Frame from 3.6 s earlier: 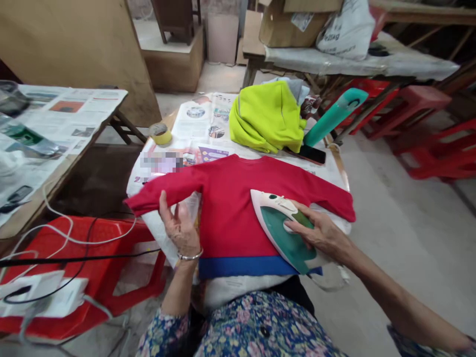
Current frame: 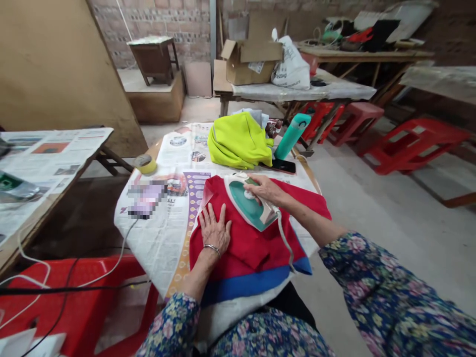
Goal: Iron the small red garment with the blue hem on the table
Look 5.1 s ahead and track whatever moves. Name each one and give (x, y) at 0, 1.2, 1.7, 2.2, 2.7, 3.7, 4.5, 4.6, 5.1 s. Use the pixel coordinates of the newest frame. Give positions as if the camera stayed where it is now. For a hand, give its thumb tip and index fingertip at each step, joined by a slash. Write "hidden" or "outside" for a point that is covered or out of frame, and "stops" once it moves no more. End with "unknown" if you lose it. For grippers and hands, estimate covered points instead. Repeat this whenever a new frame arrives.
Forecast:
green and white iron: (250, 199) (301, 249) (308, 209) (357, 218) (291, 229) (288, 257) (317, 253) (297, 232) (276, 199)
red garment with blue hem: (239, 233) (239, 233) (239, 233) (239, 233) (239, 233) (230, 207) (237, 226) stops
left hand: (227, 221)/(221, 205) (250, 235)/(248, 218) (275, 222)/(270, 210) (278, 229)/(275, 211) (285, 293)/(302, 284) (321, 193)/(319, 195) (232, 226)/(230, 224) (231, 225)/(228, 224) (227, 232)/(228, 229)
right hand: (241, 187)/(236, 180) (300, 237)/(292, 217) (307, 190)/(301, 184) (350, 202)/(347, 198) (291, 232)/(276, 206) (282, 271)/(264, 249) (314, 248)/(294, 217) (297, 233)/(282, 206) (268, 189)/(262, 181)

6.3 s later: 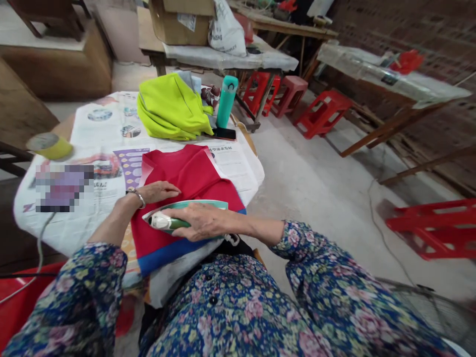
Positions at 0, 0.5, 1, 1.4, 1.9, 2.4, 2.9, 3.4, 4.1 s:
green and white iron: (184, 218) (195, 240) (237, 190) (235, 200) (241, 201) (219, 194) (212, 179) (207, 176) hidden
red garment with blue hem: (187, 193) (185, 199) (184, 200) (184, 200) (184, 200) (187, 207) (185, 197) stops
left hand: (178, 194)/(177, 195) (180, 199)/(177, 193) (195, 208)/(177, 193) (190, 208)/(177, 194) (187, 202)/(179, 196) (189, 157)/(186, 153) (184, 146)/(185, 142) (176, 185)/(165, 175) (180, 189)/(155, 180)
right hand: (172, 235)/(158, 225) (194, 261)/(176, 249) (232, 184)/(224, 165) (231, 196)/(218, 183) (240, 198)/(226, 181) (214, 194)/(201, 177) (204, 174)/(194, 163) (197, 168)/(192, 155) unknown

